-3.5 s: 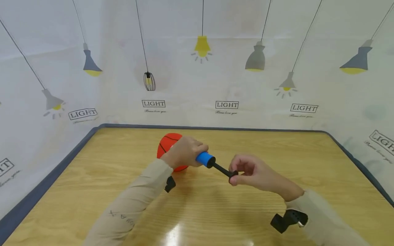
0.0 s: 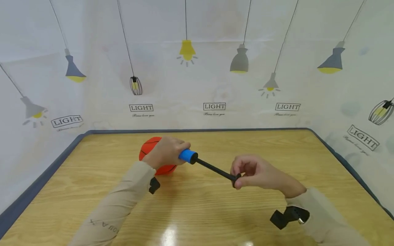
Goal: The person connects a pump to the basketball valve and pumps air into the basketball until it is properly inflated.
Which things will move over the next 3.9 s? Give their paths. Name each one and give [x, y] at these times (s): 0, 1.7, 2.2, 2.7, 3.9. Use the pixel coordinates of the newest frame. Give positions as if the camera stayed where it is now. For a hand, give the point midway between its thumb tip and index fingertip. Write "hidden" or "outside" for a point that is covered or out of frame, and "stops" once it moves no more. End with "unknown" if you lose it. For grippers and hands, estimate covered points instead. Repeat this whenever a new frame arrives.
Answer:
right hand: [232, 177] [213, 165] [219, 167] unknown

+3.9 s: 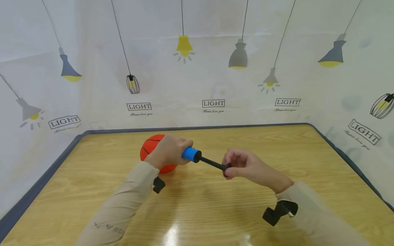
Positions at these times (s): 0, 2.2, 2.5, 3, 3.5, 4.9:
small orange basketball: [159, 154] [150, 152] [157, 150] [153, 152] [149, 149] [154, 150]

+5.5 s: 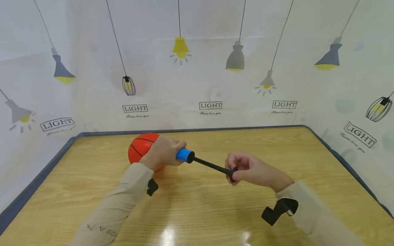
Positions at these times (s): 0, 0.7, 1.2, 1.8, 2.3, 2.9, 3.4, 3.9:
blue and black hand pump: [185, 155] [183, 159] [189, 161] [195, 159] [191, 162] [187, 160] [188, 161] [190, 163]
small orange basketball: [147, 153] [146, 154] [149, 154] [155, 156] [150, 153] [145, 151] [150, 154] [152, 153]
left hand: [185, 153] [184, 155] [188, 156] [194, 156] [191, 157] [186, 156] [187, 157] [188, 159]
right hand: [227, 171] [224, 173] [209, 166] [214, 164] [223, 173] [228, 174] [225, 177] [207, 169]

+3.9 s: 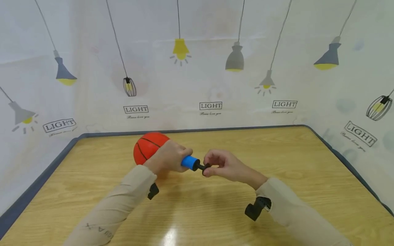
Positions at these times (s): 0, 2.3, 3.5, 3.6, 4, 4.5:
small orange basketball: [153, 153] [144, 158] [153, 157] [151, 156] [153, 158] [156, 159]
right hand: [207, 168] [233, 179] [228, 174] unknown

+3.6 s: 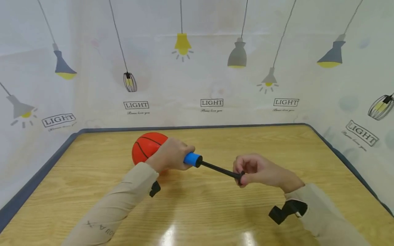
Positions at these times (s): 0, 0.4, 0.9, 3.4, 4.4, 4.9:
left hand: [191, 157] [193, 156] [194, 157] [195, 158] [194, 165] [196, 162]

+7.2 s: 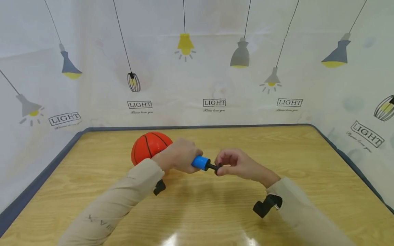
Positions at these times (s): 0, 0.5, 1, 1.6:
right hand: [220, 168] [223, 164] [241, 177] [242, 175]

